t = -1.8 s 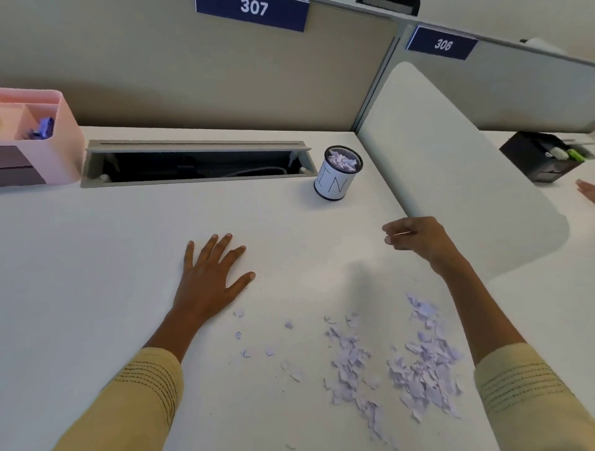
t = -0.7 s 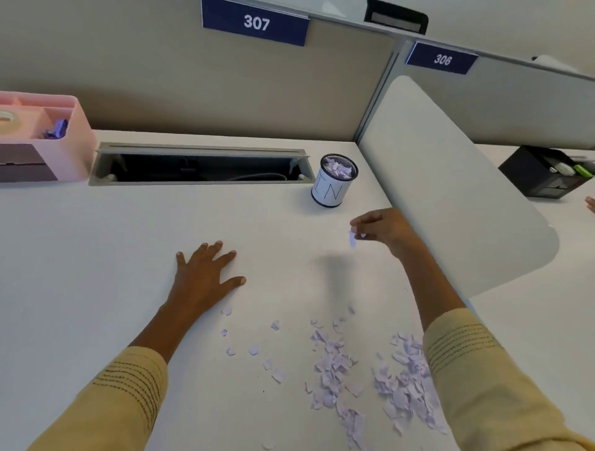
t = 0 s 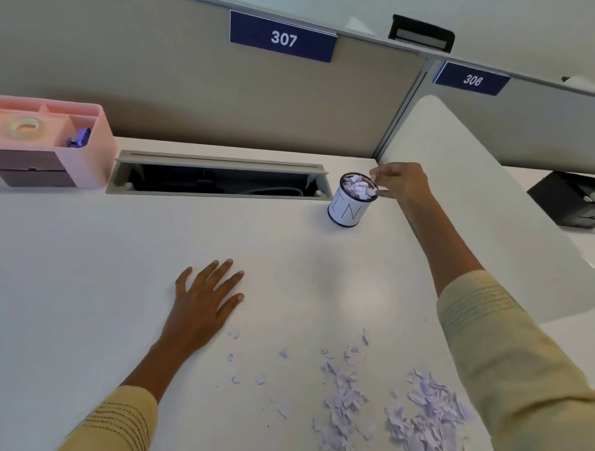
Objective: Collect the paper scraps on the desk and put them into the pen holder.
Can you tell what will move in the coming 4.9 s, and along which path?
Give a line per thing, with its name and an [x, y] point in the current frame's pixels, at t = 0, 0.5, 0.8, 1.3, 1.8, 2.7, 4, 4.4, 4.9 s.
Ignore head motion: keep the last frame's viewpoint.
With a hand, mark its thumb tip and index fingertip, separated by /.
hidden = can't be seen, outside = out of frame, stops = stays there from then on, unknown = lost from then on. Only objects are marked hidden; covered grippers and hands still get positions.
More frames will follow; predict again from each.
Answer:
bunch of paper scraps: [341, 381] [342, 371] [333, 348] [355, 258] [363, 185] [354, 186] hidden hidden hidden
bunch of paper scraps: hidden hidden hidden hidden hidden hidden [378, 285] [371, 182] hidden
left hand: [238, 293]/[236, 279] [228, 300]/[224, 280] [225, 298]/[225, 280] [231, 279]/[225, 266] [232, 276]/[226, 267] [233, 274]/[227, 267] [232, 279]/[226, 264] stops
right hand: [374, 184]/[371, 179] [338, 410]/[336, 340] [331, 362]/[328, 349] [348, 260]/[351, 258] [364, 181]/[366, 175] [353, 191]/[355, 193] [376, 282]/[376, 277] [369, 187]/[373, 182] [377, 260]/[378, 249]

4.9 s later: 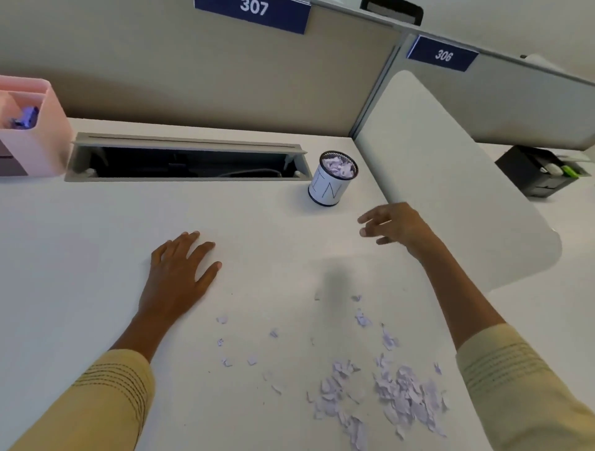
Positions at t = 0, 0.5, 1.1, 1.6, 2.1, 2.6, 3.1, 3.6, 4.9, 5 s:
bunch of paper scraps: hidden [384, 354] [338, 279] [342, 162] hidden hidden hidden hidden hidden hidden
bunch of paper scraps: hidden hidden hidden hidden [334, 383] [340, 352] [352, 216] [352, 161] hidden hidden
bunch of paper scraps: hidden hidden hidden hidden [405, 402] [405, 402] [405, 402] hidden [373, 324] [368, 292]
right hand: [361, 237]/[362, 226] [359, 389]/[362, 327] [339, 268]/[341, 263] [344, 160]/[345, 157] [333, 347]/[333, 297] [332, 364]/[323, 355] [352, 221]/[353, 216] [349, 157]/[352, 155] [368, 325]/[371, 319] [362, 290]/[365, 284]

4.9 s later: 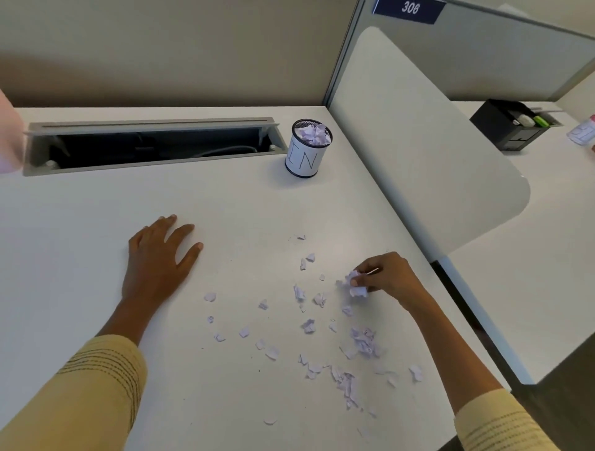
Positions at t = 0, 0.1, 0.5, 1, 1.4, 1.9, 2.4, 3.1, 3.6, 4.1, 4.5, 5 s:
bunch of paper scraps: [357, 284] [349, 253] [330, 135] [327, 133] hidden hidden hidden hidden hidden hidden hidden hidden
bunch of paper scraps: [365, 342] [365, 342] [365, 342] [365, 342] [365, 342] [362, 341] [341, 281] [321, 123] [304, 128] hidden hidden hidden
right hand: [353, 286]/[355, 280] [344, 253]/[347, 247] [329, 140]/[333, 135] [329, 131]/[331, 128] [358, 287]/[359, 279] [351, 364]/[371, 312] [337, 283]/[338, 278] [319, 127]/[323, 120] [317, 124]/[304, 121] [266, 197]/[276, 178] [308, 192]/[312, 180] [290, 237]/[290, 209]

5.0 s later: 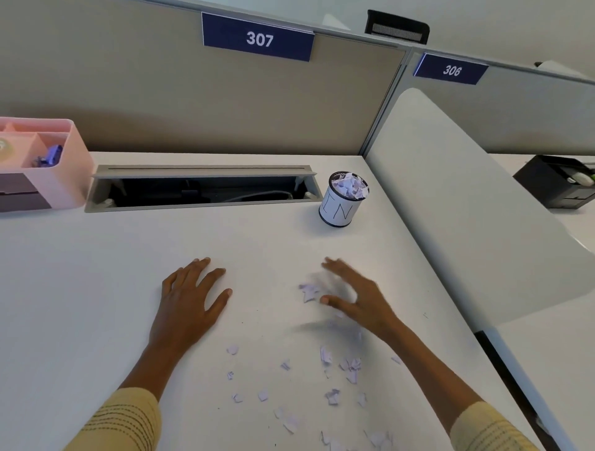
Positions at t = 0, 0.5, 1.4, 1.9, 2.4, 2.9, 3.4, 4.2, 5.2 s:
bunch of paper scraps: [344, 365] [329, 358] [328, 301] [372, 186] [353, 182] [346, 180] [350, 187] hidden hidden
left hand: [228, 289]/[220, 277] [225, 292]/[219, 276] [225, 292]/[219, 277] [226, 292]/[220, 279] [226, 289]/[220, 280] [226, 289]/[220, 279] [228, 288]/[220, 277] [214, 328]/[215, 304] [223, 324]/[210, 306]
right hand: [320, 295]/[322, 263] [294, 321]/[304, 278] [319, 291]/[330, 303] [362, 164]/[365, 174] [355, 159]/[348, 159] [323, 196]/[337, 193] [342, 194]/[347, 185] outside/[379, 437] [302, 317]/[315, 290]

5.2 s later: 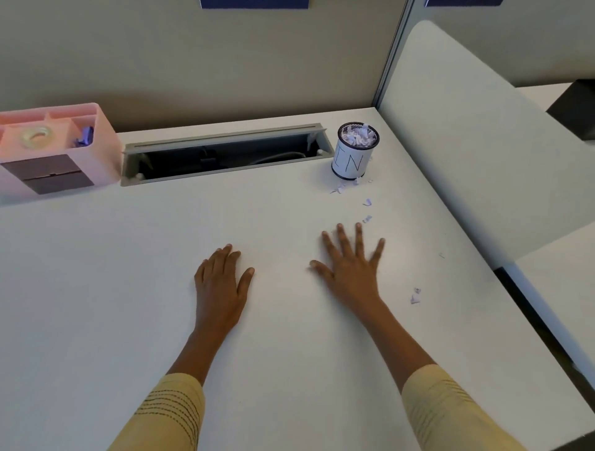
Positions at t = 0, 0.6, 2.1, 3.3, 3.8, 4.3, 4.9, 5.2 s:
bunch of paper scraps: hidden [332, 255] [382, 120] [359, 136] hidden hidden hidden hidden
bunch of paper scraps: hidden hidden [373, 233] [373, 233] [373, 233] [346, 202] [375, 236] [367, 233]
left hand: [249, 269]/[237, 258] [298, 270]/[278, 241] [286, 241]/[271, 230] stops
right hand: [319, 261]/[332, 239] [312, 256]/[350, 222] [395, 90]/[377, 103] [401, 112]/[389, 117] [370, 188]/[364, 175] [341, 199]/[341, 195] [395, 238]/[421, 219] [341, 237]/[390, 214]

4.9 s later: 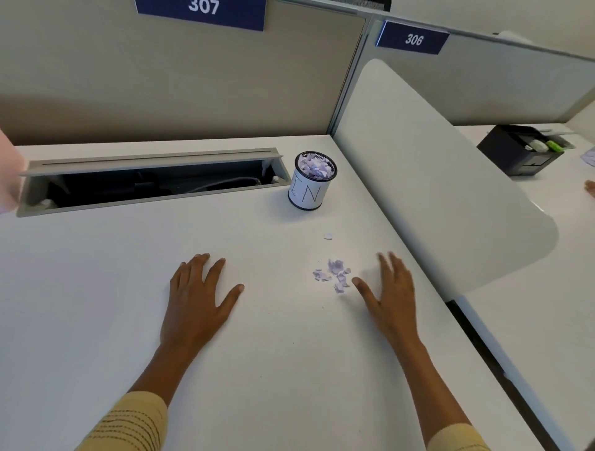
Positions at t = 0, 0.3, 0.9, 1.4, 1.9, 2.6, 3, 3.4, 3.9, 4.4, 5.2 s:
bunch of paper scraps: [335, 273] [327, 269] [321, 276] [335, 214] [329, 163] hidden hidden hidden hidden hidden hidden
right hand: [356, 277]/[379, 254] [299, 277]/[349, 248] [331, 295]/[313, 269] [331, 224]/[331, 216] [334, 166]/[326, 151] [304, 231]/[327, 208] [262, 254]/[275, 225] [271, 247]/[260, 229] [309, 292]/[303, 279] [327, 215]/[325, 206] [325, 266]/[322, 257]

